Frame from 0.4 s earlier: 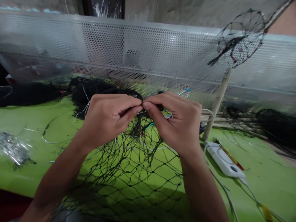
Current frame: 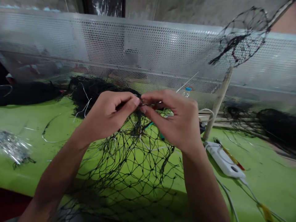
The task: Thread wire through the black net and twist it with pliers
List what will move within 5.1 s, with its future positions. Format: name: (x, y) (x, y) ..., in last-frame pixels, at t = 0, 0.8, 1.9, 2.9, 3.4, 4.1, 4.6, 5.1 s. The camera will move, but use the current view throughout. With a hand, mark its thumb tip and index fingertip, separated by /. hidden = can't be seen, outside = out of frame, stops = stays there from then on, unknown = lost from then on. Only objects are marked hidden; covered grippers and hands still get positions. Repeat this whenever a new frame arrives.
black mesh net: (132, 160) (124, 160) (126, 159) (124, 158) (123, 160) (127, 162) (128, 160) (126, 159)
thin silver wire: (141, 104) (135, 105) (137, 104) (137, 106) (137, 105) stops
left hand: (141, 101)/(137, 113) (144, 105)/(130, 116) (136, 103)/(135, 112) (135, 108)/(135, 118) (136, 107)/(129, 120) (136, 108)/(134, 113) (135, 104)/(133, 111) (133, 104)/(133, 110)
right hand: (145, 105)/(141, 103) (139, 109)/(134, 110) (144, 106)/(136, 105) (141, 112)/(135, 115) (143, 109)/(134, 104) (143, 107)/(133, 104) (144, 107)/(134, 103) (139, 110)/(133, 106)

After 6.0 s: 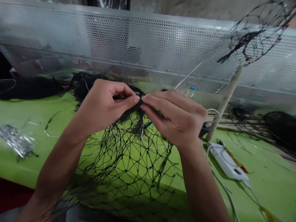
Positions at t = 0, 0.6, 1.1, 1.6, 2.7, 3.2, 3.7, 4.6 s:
thin silver wire: (141, 99) (138, 99) (143, 104) (145, 100) (144, 104) (146, 104) (143, 103) (144, 101)
left hand: (139, 100)/(138, 103) (137, 100)/(137, 104) (142, 105)/(139, 110) (142, 103)/(141, 101) (142, 103)/(135, 116) (143, 103)/(137, 115) (143, 104)/(140, 115) (141, 106)/(135, 114)
right hand: (146, 105)/(140, 104) (145, 105)/(138, 100) (148, 102)/(143, 106) (149, 99)/(147, 100) (150, 111)/(142, 104) (152, 102)/(144, 104) (154, 105)/(144, 105) (149, 102)/(146, 105)

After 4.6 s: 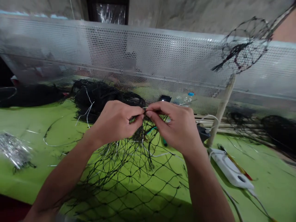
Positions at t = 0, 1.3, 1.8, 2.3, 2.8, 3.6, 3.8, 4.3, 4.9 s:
black mesh net: (129, 170) (117, 175) (105, 188) (110, 182) (124, 164) (125, 167) (127, 169) (132, 178) (127, 184)
thin silver wire: (145, 109) (141, 95) (135, 98) (139, 109) (142, 110) (148, 114) (149, 116) (154, 126) (156, 119)
green and black pliers: (154, 129) (154, 129) (171, 130) (199, 131) (247, 133) (154, 139) (152, 140) (161, 145) (162, 144)
left hand: (141, 115)/(136, 122) (131, 100)/(134, 101) (126, 103)/(130, 105) (126, 112)/(132, 112) (131, 113)/(136, 111) (139, 112)/(137, 119) (142, 114)/(138, 124) (153, 123)/(146, 139) (151, 120)/(147, 128)
right hand: (149, 111)/(146, 113) (154, 136)/(159, 133) unknown

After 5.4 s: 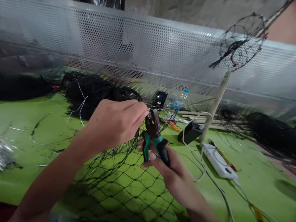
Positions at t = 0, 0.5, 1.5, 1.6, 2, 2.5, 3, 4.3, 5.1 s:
black mesh net: (120, 173) (128, 174) (128, 189) (129, 191) (137, 201) (140, 203) (136, 201) (127, 177) (123, 160)
thin silver wire: (150, 110) (159, 118) (161, 122) (162, 122) (164, 124) (167, 131) (165, 129) (158, 119) (132, 96)
green and black pliers: (154, 136) (157, 142) (159, 146) (160, 146) (161, 145) (160, 148) (159, 148) (156, 142) (204, 125)
left hand: (144, 111)/(138, 118) (151, 119)/(145, 130) (157, 124)/(154, 131) (158, 124)/(154, 133) (160, 128)/(158, 140) (165, 130)/(166, 149) (163, 131)/(162, 143) (153, 122)/(149, 121) (125, 93)/(122, 99)
right hand: (149, 150)/(144, 147) (146, 154)/(144, 143) (149, 152)/(146, 142) (149, 152)/(148, 140) (147, 148)/(146, 135) (147, 147)/(147, 134) (147, 148)/(150, 134) (147, 147)/(142, 147) (190, 127)/(180, 123)

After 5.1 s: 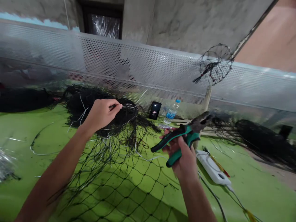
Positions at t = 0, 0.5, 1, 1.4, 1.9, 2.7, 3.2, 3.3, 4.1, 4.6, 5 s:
black mesh net: (120, 166) (121, 168) (121, 192) (133, 205) (134, 185) (125, 183) (126, 176) (125, 175) (122, 173) stops
thin silver wire: (129, 107) (126, 102) (142, 129) (143, 164) (149, 166) (134, 159) (128, 160) (127, 159) (129, 156) stops
green and black pliers: (189, 132) (186, 128) (163, 124) (153, 128) (147, 139) (151, 140) (146, 150) (148, 151) (146, 154) stops
left hand: (122, 105)/(119, 110) (118, 104)/(118, 108) (139, 128)/(136, 134) (134, 153)/(139, 156) (141, 157)/(147, 159) (129, 151)/(130, 152) (122, 151)/(119, 160) (122, 150)/(120, 159) (123, 151)/(127, 151) (124, 151)/(126, 151) (126, 155)/(126, 153)
right hand: (177, 134)/(170, 130) (175, 131)/(172, 129) (152, 131)/(145, 131) (144, 143)/(139, 137) (145, 152)/(142, 150) (146, 146)/(145, 144) (153, 154)/(143, 141) (153, 155)/(143, 141) (154, 160)/(144, 143) stops

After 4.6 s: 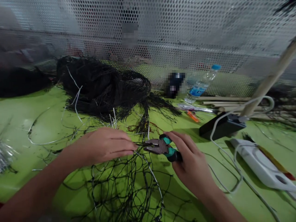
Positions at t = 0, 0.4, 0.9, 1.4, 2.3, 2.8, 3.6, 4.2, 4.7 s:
black mesh net: (129, 188) (129, 191) (128, 196) (126, 202) (145, 211) (141, 216) (140, 216) (141, 211) (134, 216)
thin silver wire: (141, 155) (142, 161) (143, 165) (143, 168) (147, 157) (151, 162) (152, 159) (147, 146) (152, 165)
green and black pliers: (165, 147) (164, 149) (170, 151) (171, 153) (179, 154) (173, 155) (168, 157) (162, 159) (165, 158)
left hand: (132, 150)/(135, 148) (135, 157)/(135, 154) (137, 161)/(136, 160) (134, 159)/(139, 163) (139, 151)/(140, 155) (142, 159)/(143, 165) (144, 160)/(142, 165) (135, 150)/(138, 150) (142, 165)/(131, 174)
right hand: (178, 154)/(164, 133) (177, 156)/(163, 133) (182, 150)/(170, 130) (182, 145)/(174, 131) (183, 145)/(183, 129) (178, 154)/(172, 133) (169, 154)/(166, 140) (167, 168)/(160, 148) (168, 156)/(161, 139)

